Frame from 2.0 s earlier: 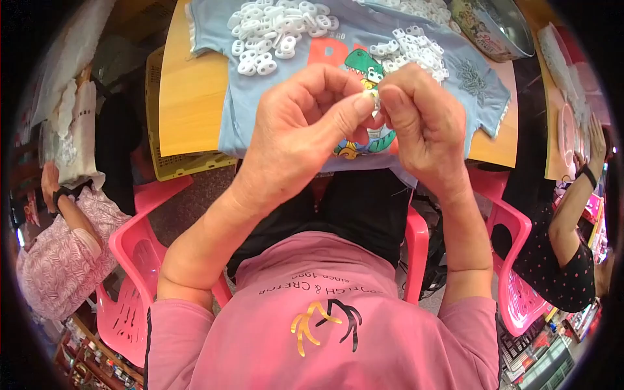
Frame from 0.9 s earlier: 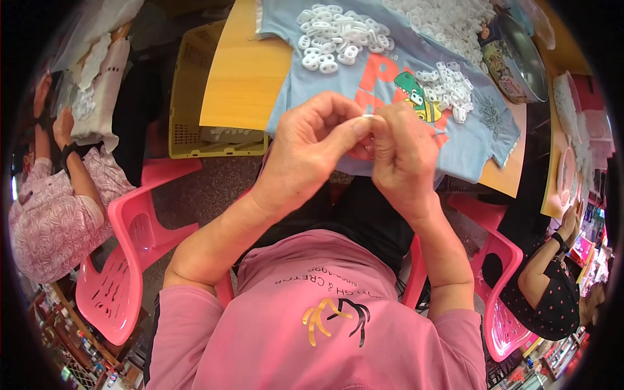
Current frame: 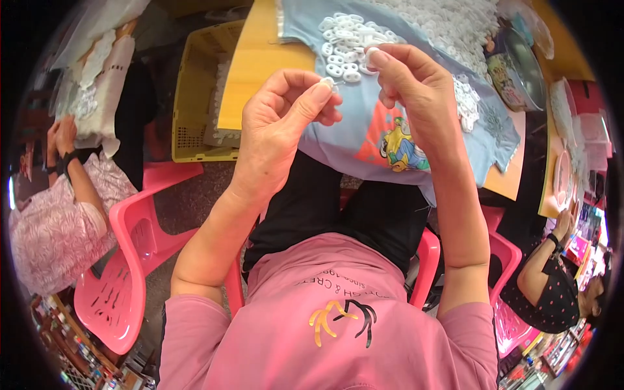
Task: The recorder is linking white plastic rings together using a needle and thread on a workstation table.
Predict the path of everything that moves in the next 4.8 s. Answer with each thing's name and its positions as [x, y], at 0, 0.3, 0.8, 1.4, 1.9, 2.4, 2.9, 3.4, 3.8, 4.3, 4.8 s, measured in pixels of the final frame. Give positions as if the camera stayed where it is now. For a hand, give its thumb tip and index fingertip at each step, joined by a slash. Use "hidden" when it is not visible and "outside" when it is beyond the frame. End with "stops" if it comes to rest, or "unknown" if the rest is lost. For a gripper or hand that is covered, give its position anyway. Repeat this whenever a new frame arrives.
small white plastic insert: [328, 82] [410, 86] [456, 104] [462, 114] [451, 109] [450, 108] [443, 130] hidden hidden hidden hidden
white oval plastic shell: [371, 58] [427, 81] [468, 102] [473, 113] [464, 109] [454, 107] [444, 120] hidden hidden hidden hidden
left hand: [323, 90]/[326, 87] [406, 89]/[406, 83] [454, 110]/[450, 102] [463, 115]/[458, 113] [453, 112]/[447, 111] [450, 115]/[444, 114] [439, 114]/[450, 106] [444, 141]/[460, 146] [220, 11]/outside [272, 20]/[247, 2] [485, 126]/[495, 109]
right hand: [376, 57]/[368, 52] [442, 84]/[427, 68] [480, 111]/[468, 88] [486, 119]/[473, 97] [471, 114]/[467, 99] [456, 118]/[457, 102] [464, 127]/[460, 79] [448, 140]/[463, 88] [448, 121]/[440, 69] [514, 136]/[515, 130] [511, 127]/[512, 122]

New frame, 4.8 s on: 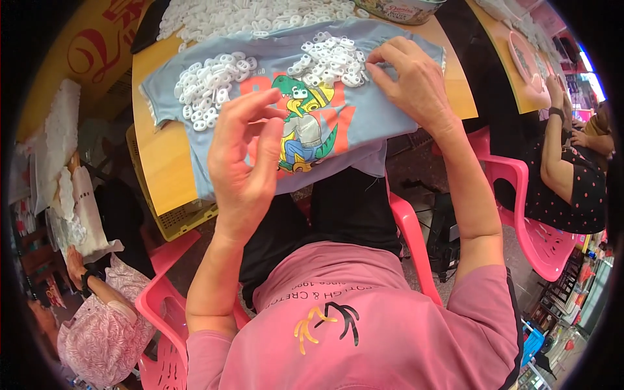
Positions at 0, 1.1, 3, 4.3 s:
small white plastic insert: hidden [369, 108] [355, 97] [309, 123]
left hand: [277, 122]/[272, 94] [359, 121]/[359, 103] [354, 101]/[354, 93] [303, 126]/[306, 122]
right hand: [377, 65]/[377, 57] [384, 99]/[375, 91] [424, 65]/[426, 59] [329, 112]/[320, 109]

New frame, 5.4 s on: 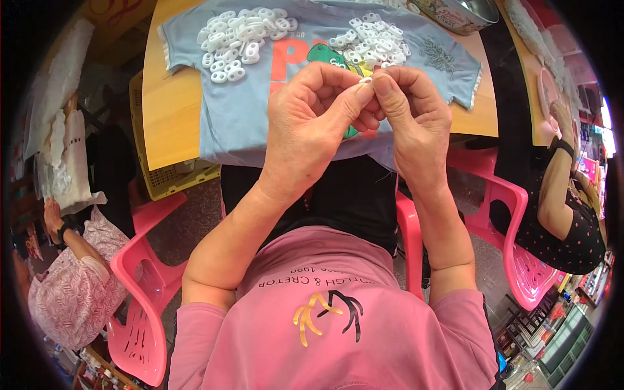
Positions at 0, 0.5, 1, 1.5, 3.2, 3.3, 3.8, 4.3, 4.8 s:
small white plastic insert: [367, 82] [353, 84] [362, 97] [348, 92] [248, 89] [250, 88] [258, 80] [250, 89] [249, 88]
white oval plastic shell: hidden hidden hidden hidden [268, 67] [270, 67] [275, 60] [260, 73] [255, 77]
left hand: [367, 87]/[362, 88] [345, 82]/[349, 83] [356, 97]/[356, 96] [339, 92]/[344, 96] [241, 97]/[250, 96] [243, 96]/[251, 94] [250, 89]/[260, 90] [246, 96]/[252, 98] [243, 95]/[250, 94]
right hand: [381, 84]/[373, 77] [378, 82]/[374, 71] [368, 93]/[379, 93] [360, 87]/[367, 88] [286, 63]/[279, 53] [287, 63]/[281, 54] [287, 69]/[292, 55] [273, 80]/[281, 66] [266, 90]/[275, 76]

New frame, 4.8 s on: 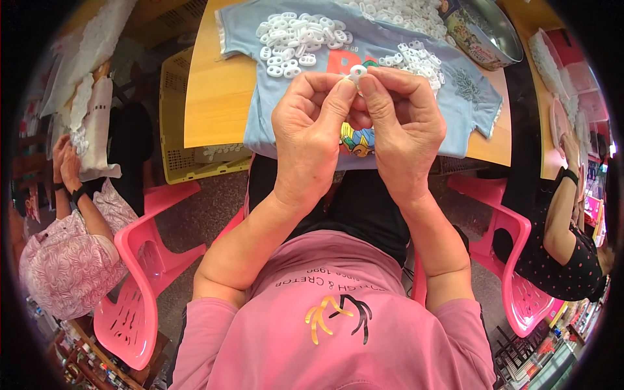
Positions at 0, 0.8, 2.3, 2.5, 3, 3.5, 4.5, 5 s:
small white plastic insert: [352, 79] [363, 79] [362, 84] [363, 82] [365, 87] hidden hidden hidden
white oval plastic shell: [359, 72] [384, 62] [372, 72] [372, 74] [373, 75] [301, 124] hidden hidden
small white plastic insert: [401, 76] [401, 76] [401, 76] [401, 76] [401, 76] [401, 76] [399, 79] [430, 110]
left hand: [348, 83]/[348, 84] [363, 84]/[361, 87] [360, 90]/[357, 92] [363, 88]/[360, 91] [359, 95]/[354, 78] [298, 141]/[340, 116] [162, 121]/[140, 117] [430, 117]/[431, 106]
right hand: [367, 84]/[375, 76] [394, 73]/[389, 56] [388, 80]/[382, 66] [386, 81]/[379, 67] [392, 80]/[380, 59] [325, 129]/[340, 61] [411, 81]/[412, 74] [445, 118]/[441, 109]

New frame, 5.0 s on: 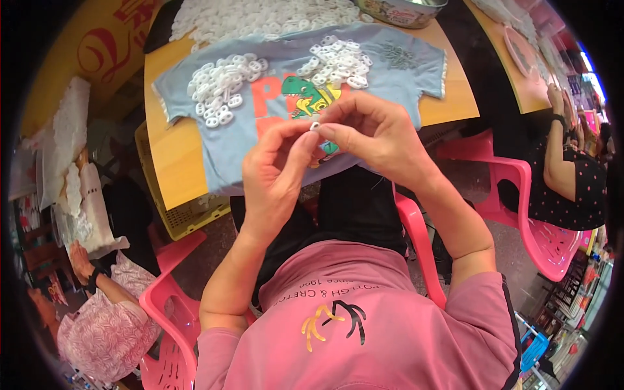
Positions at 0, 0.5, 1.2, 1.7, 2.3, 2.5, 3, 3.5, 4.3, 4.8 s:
small white plastic insert: [316, 127] [372, 97] [371, 105] [352, 110] [328, 132] [327, 131] [321, 129] [304, 128] [294, 132] [249, 165]
left hand: [310, 138]/[312, 125] [356, 108]/[358, 103] [355, 113]/[358, 109] [344, 114]/[348, 113] [327, 130]/[331, 127] [328, 129]/[331, 128] [327, 130]/[327, 128] [306, 121]/[311, 121] [297, 126]/[297, 133] [266, 161]/[267, 164]
right hand: [329, 130]/[326, 121] [409, 63]/[407, 57] [402, 58]/[403, 52] [375, 78]/[365, 69] [351, 115]/[336, 110] [350, 114]/[337, 111] [340, 121]/[335, 117] [332, 115]/[320, 108] [316, 121]/[321, 118] [273, 155]/[277, 152]

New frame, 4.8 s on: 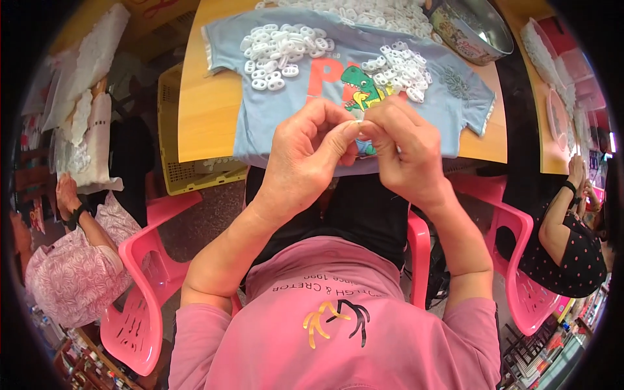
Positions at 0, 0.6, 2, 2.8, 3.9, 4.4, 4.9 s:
small white plastic insert: [359, 123] [238, 118] [287, 92] [316, 88] [350, 79] [346, 84] [342, 84]
white oval plastic shell: hidden hidden [301, 80] [341, 78] [367, 75] [363, 76] [359, 78]
left hand: [357, 129]/[353, 132] [232, 120]/[239, 122] [280, 96]/[287, 89] [312, 90]/[318, 87] [345, 81]/[347, 84] [342, 86]/[343, 87] [340, 86]/[340, 88]
right hand: [362, 125]/[368, 124] [279, 80]/[280, 71] [313, 81]/[308, 68] [354, 78]/[341, 62] [381, 68]/[365, 58] [376, 70]/[363, 60] [367, 74]/[358, 62]

